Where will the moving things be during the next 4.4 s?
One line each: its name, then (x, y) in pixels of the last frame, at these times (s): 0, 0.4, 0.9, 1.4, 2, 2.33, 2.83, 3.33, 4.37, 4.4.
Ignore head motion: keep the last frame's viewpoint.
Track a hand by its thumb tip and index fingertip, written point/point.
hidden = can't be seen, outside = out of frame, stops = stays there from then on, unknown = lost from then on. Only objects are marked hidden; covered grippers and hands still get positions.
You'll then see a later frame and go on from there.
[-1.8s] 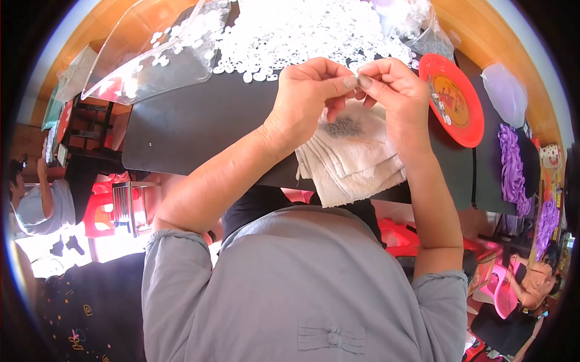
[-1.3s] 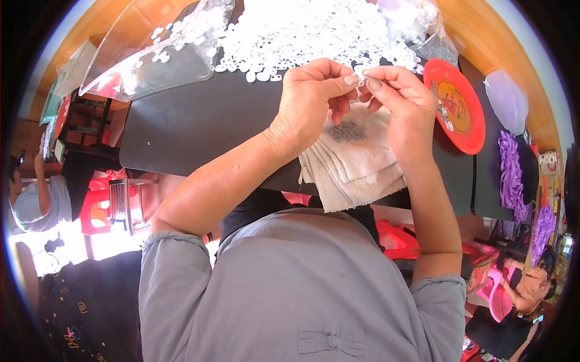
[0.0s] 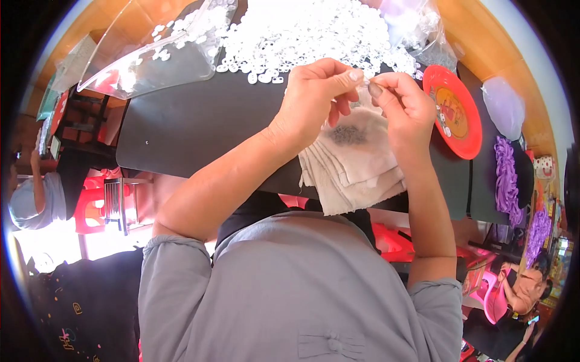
small white plastic piece: (357, 75) (361, 92) (358, 95) (361, 99) (361, 89) (354, 77) (351, 76) stops
white oval plastic shell: hidden hidden hidden hidden (376, 58) (380, 76) (375, 83) (369, 90) hidden hidden
left hand: (354, 75)/(355, 85) (357, 84)/(356, 95) (355, 91)/(354, 99) (357, 99)/(352, 102) (353, 88)/(357, 85) (351, 80)/(353, 79) (351, 75)/(348, 80) (345, 75)/(343, 77) stops
right hand: (375, 88)/(373, 87) (376, 93)/(374, 91) (366, 92)/(368, 93) (359, 48)/(355, 40) (380, 54)/(372, 54) (386, 72)/(375, 73) unknown

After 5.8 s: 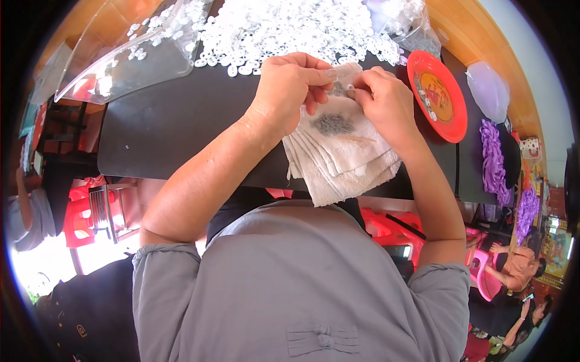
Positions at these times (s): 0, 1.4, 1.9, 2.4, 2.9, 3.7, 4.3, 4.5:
small white plastic piece: hidden (342, 67) (350, 86) (349, 91) (349, 94) (347, 71) stops
white oval plastic shell: (351, 87) (348, 66) (354, 84) (352, 91) (351, 94) (352, 70) (366, 71) (362, 72)
right hand: (358, 90)/(361, 85) (355, 71)/(351, 73) (364, 78)/(354, 85) (363, 84)/(352, 94) (364, 85)/(349, 93) (359, 71)/(355, 79) (376, 69)/(367, 75) (371, 69)/(362, 76)

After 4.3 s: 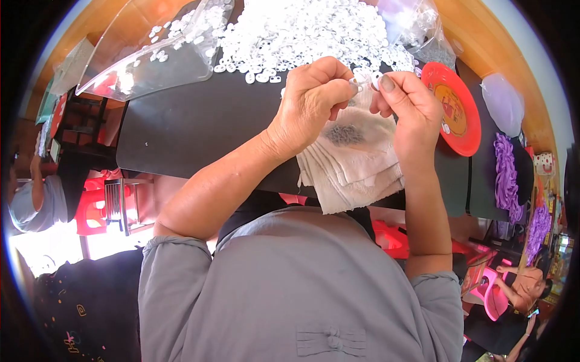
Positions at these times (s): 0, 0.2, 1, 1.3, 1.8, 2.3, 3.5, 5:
small white plastic piece: (355, 83) (357, 83) (365, 83) (362, 84) (366, 83) (365, 84) (369, 88) (366, 83)
left hand: (351, 85)/(351, 91) (351, 88)/(349, 95) (363, 87)/(357, 94) (362, 86)/(357, 92) (362, 91)/(357, 96) (362, 91)/(357, 97) (375, 105)/(378, 80) (368, 91)/(362, 86)
right hand: (386, 79)/(378, 86) (382, 80)/(374, 86) (380, 83)/(375, 91) (379, 83)/(371, 91) (381, 85)/(373, 92) (381, 85)/(373, 91) (390, 83)/(374, 89) (381, 81)/(375, 99)

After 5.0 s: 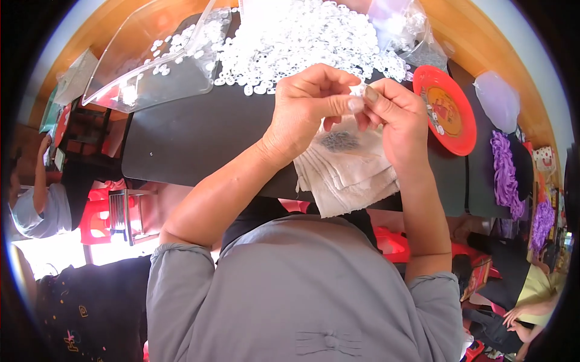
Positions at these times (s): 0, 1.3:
left hand: (357, 98)/(352, 94) (342, 95)/(342, 101)
right hand: (369, 88)/(365, 105) (372, 87)/(366, 93)

